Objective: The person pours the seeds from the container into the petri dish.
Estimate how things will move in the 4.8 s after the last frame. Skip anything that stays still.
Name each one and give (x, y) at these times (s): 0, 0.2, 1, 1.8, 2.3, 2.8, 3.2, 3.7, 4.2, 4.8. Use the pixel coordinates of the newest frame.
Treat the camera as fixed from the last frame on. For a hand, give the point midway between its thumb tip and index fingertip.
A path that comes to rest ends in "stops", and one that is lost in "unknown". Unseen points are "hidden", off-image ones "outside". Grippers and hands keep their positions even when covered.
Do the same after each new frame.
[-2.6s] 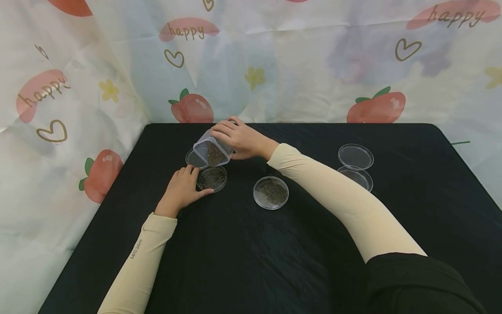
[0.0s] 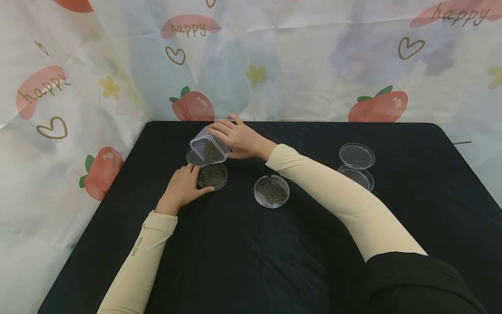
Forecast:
clear square seed container: (210, 145) (210, 147) (215, 151) (222, 145) (219, 150) (219, 152) (220, 145) (242, 129) (267, 128) (273, 133)
right hand: (225, 143) (225, 145) (230, 149) (236, 143) (233, 149) (233, 150) (236, 142) (256, 128) (282, 130) (287, 132)

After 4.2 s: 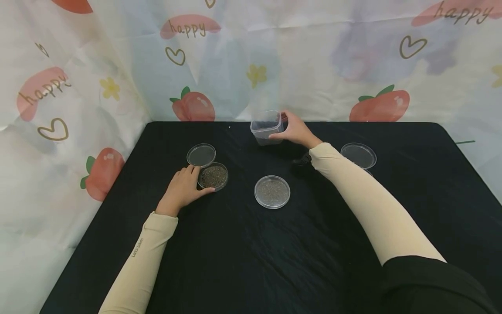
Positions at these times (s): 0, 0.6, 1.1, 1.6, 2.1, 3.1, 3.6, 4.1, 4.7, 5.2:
clear square seed container: (267, 128) (273, 134) (277, 139) stops
right hand: (282, 130) (288, 132) (293, 137) (279, 124) (227, 150) (225, 172) (225, 173) stops

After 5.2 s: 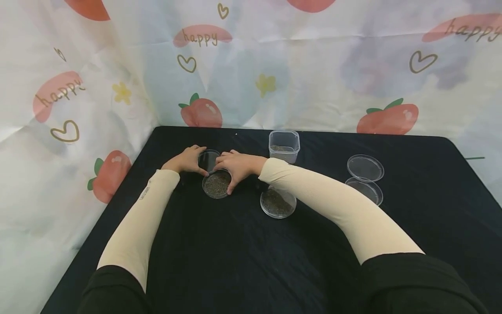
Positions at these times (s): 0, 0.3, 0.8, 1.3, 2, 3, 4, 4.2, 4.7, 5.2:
clear round petri dish lid: (209, 160) (206, 161) (197, 166) (193, 171) (203, 171) (220, 177) (220, 182) stops
left hand: (216, 160) (213, 160) (203, 164) (202, 168) (217, 167) (235, 173) (237, 180) (237, 180) (230, 168) (254, 150)
right hand: (229, 182) (229, 182) (229, 182) (229, 182) (234, 180) (242, 178) (253, 174) (260, 171) (292, 166) (330, 159)

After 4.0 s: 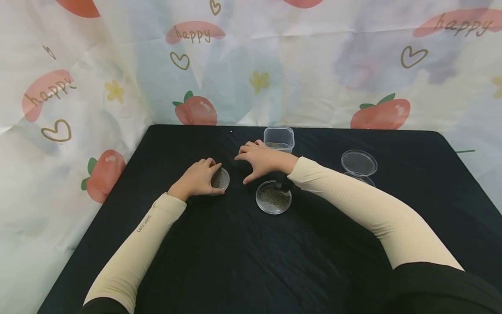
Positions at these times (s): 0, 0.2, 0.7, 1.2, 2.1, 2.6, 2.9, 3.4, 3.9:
left hand: (232, 177) (232, 177) (225, 166) (249, 147) (271, 142) (275, 144) (278, 144) (283, 144) (285, 145)
right hand: (248, 171) (255, 168) (286, 162) (324, 154) (370, 182) (374, 191) stops

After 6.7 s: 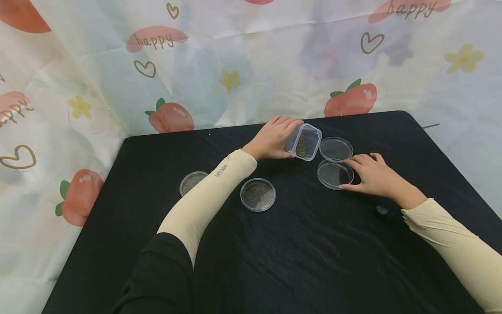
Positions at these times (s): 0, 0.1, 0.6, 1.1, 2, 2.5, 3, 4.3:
clear square seed container: (304, 141) (307, 141) (317, 145) (323, 147) (329, 150) (331, 150) stops
left hand: (307, 140) (310, 140) (320, 143) (327, 146) (334, 148) unknown

